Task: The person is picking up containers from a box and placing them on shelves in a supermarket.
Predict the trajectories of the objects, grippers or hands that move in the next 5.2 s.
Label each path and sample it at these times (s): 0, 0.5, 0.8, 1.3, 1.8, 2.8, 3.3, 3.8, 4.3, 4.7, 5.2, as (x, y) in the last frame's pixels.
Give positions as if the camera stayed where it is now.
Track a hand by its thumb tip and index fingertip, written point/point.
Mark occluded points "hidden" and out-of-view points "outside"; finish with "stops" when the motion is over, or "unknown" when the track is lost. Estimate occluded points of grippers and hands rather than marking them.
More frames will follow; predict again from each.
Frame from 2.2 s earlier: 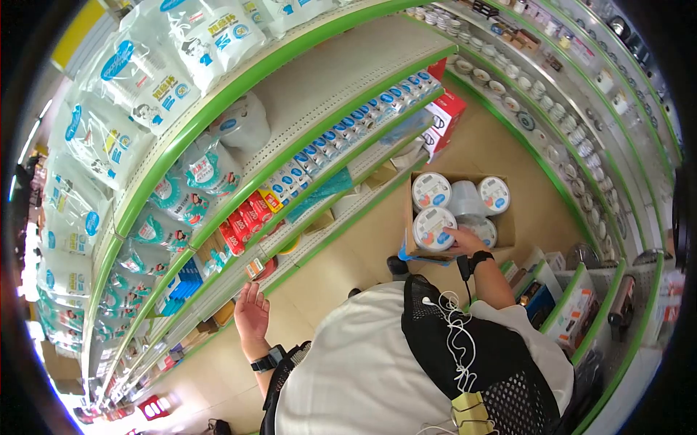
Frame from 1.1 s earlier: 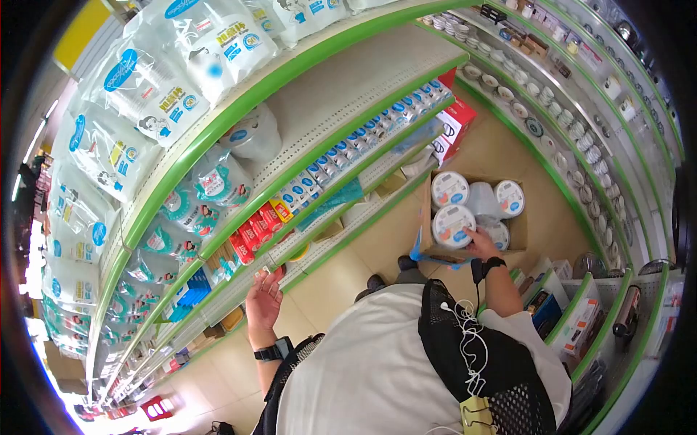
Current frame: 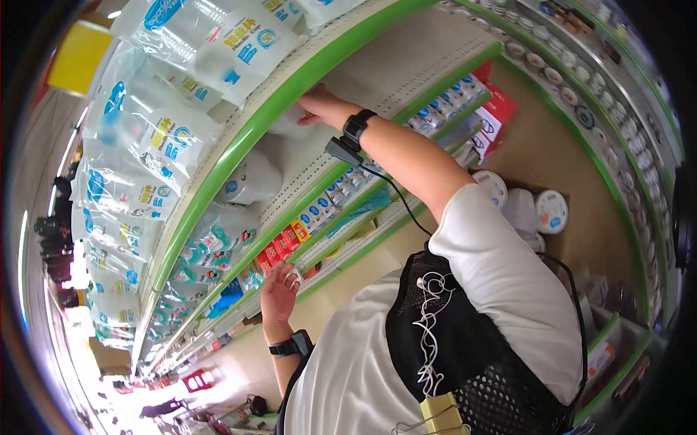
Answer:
white plastic container pack with round label: (290, 117) (310, 106) (325, 98) (353, 85) (353, 85) hidden hidden hidden hidden hidden hidden
white plastic container pack with round label: (519, 210) (519, 210) (519, 210) (519, 210) (522, 213) (293, 138) (297, 128) stops
white plastic container pack with round label: (489, 189) (489, 189) (489, 189) (489, 189) (489, 189) (489, 189) (489, 189) (478, 190) (487, 187) (419, 89) (384, 80)
left hand: (273, 270)/(282, 260) (284, 240)/(294, 232) (320, 189)/(332, 185) (393, 162)/(405, 162) (385, 169)/(397, 167) (293, 194)/(292, 168) (349, 180)/(362, 172) (424, 174)/(430, 177) (442, 193)/(442, 190) (397, 140)/(392, 109) (363, 151)/(357, 126)
right hand: (285, 91)/(295, 92) (324, 104)/(321, 102) (482, 150)/(477, 146) (539, 228)/(550, 217) (529, 227)/(534, 210) (293, 110)/(307, 124) (451, 160)/(448, 160) (505, 199)/(510, 205) (510, 199)/(512, 199) (461, 102)/(455, 101) (319, 46)/(324, 46)

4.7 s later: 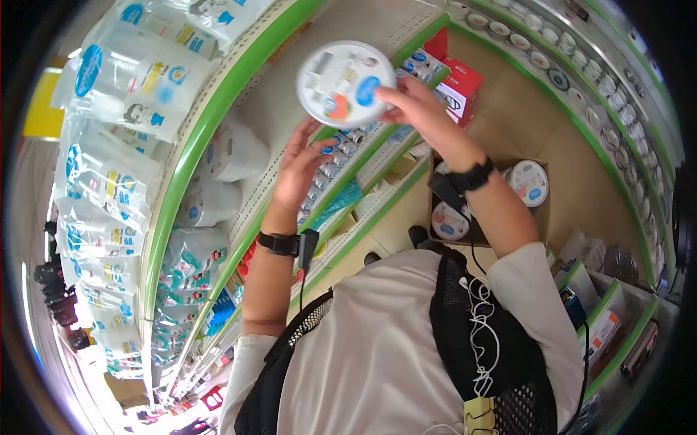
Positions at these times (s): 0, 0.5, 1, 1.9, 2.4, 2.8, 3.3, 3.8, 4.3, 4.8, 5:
white plastic container pack with round label: (346, 84) (298, 84) (260, 87) (260, 87) (260, 87) hidden hidden hidden hidden hidden hidden
white plastic container pack with round label: (528, 183) (528, 183) (528, 183) (527, 182) (387, 92) (269, 102) (276, 96) stops
left hand: (319, 142)/(314, 112) (299, 158)/(293, 135) (346, 171)/(350, 150) (369, 165)/(376, 161) (294, 166)/(298, 150) (239, 189)/(246, 171) (240, 193)/(250, 171) (326, 174)/(338, 168) (333, 174)/(344, 170) stops
right hand: (377, 87)/(379, 87) (243, 66)/(252, 63) (311, 104)/(308, 97) (528, 187)/(520, 194) (413, 91)/(406, 89) (275, 82)/(294, 98) (375, 94)/(371, 89) (480, 197)/(484, 200) (496, 206)/(503, 209) (500, 204)/(498, 204) (508, 201)/(505, 200)

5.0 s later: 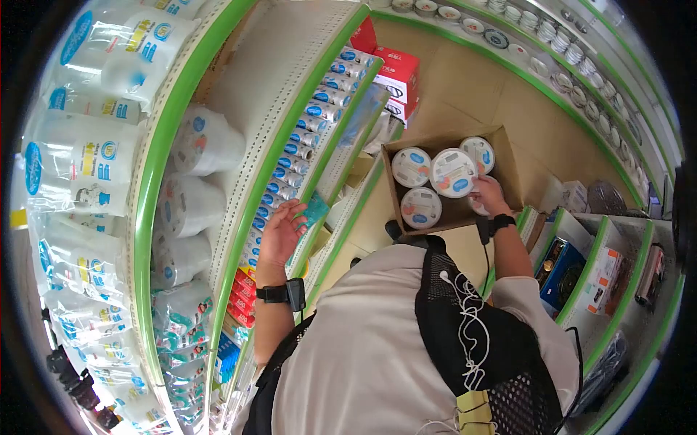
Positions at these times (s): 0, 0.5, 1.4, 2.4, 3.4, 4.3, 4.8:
white plastic container pack with round label: (453, 173) (354, 86) (221, 85) (221, 85) (221, 85) hidden hidden
white plastic container pack with round label: (420, 208) (420, 208) (420, 208) (420, 208) (427, 210) (253, 82) (241, 77)
left hand: (285, 207)/(296, 199) (272, 210)/(283, 201) (246, 258)/(254, 246) (321, 220)/(332, 216) (362, 231)/(370, 225) (212, 178)/(219, 152) (219, 176)/(227, 149)
right hand: (473, 175)/(470, 175) (401, 70)/(387, 76) (232, 82)/(231, 82) (518, 216)/(511, 220) (444, 207)/(445, 200) (273, 63)/(279, 71) (261, 65)/(271, 72)

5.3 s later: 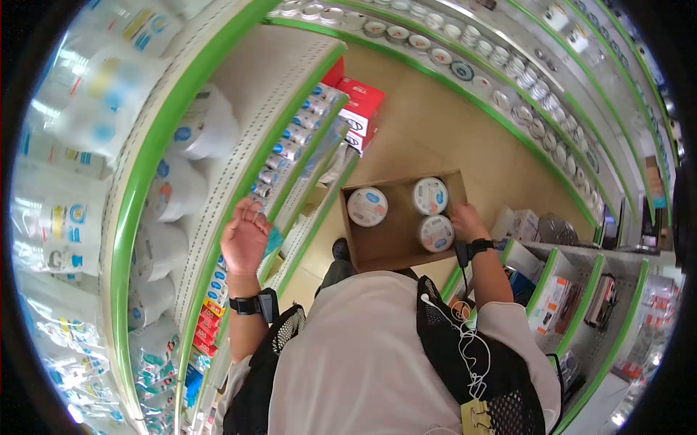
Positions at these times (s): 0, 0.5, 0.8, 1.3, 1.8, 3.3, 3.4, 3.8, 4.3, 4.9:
white plastic container pack with round label: (437, 233) (437, 233) (428, 234) (433, 238) (406, 188) (213, 56) (213, 56) (213, 56) (213, 56) hidden
white plastic container pack with round label: (430, 196) (430, 196) (430, 196) (430, 196) hidden (425, 192) (425, 194) (419, 187) (367, 113) (238, 73)
left hand: (232, 215)/(243, 197) (304, 241)/(312, 229) (306, 272)/(313, 258) (290, 252)/(299, 242) (281, 174)/(293, 170) (315, 175)/(324, 172) (325, 174)/(334, 173) (349, 186)/(358, 183) (315, 205)/(324, 199) (286, 221)/(293, 214)
right hand: (454, 202)/(453, 204) (433, 219)/(435, 214) (436, 218)/(437, 213) (445, 221)/(446, 220) (429, 175)/(423, 163) (441, 177)/(439, 184) (440, 187)/(437, 193) (432, 187)/(431, 193) (407, 99)/(395, 99) (254, 52)/(259, 55)

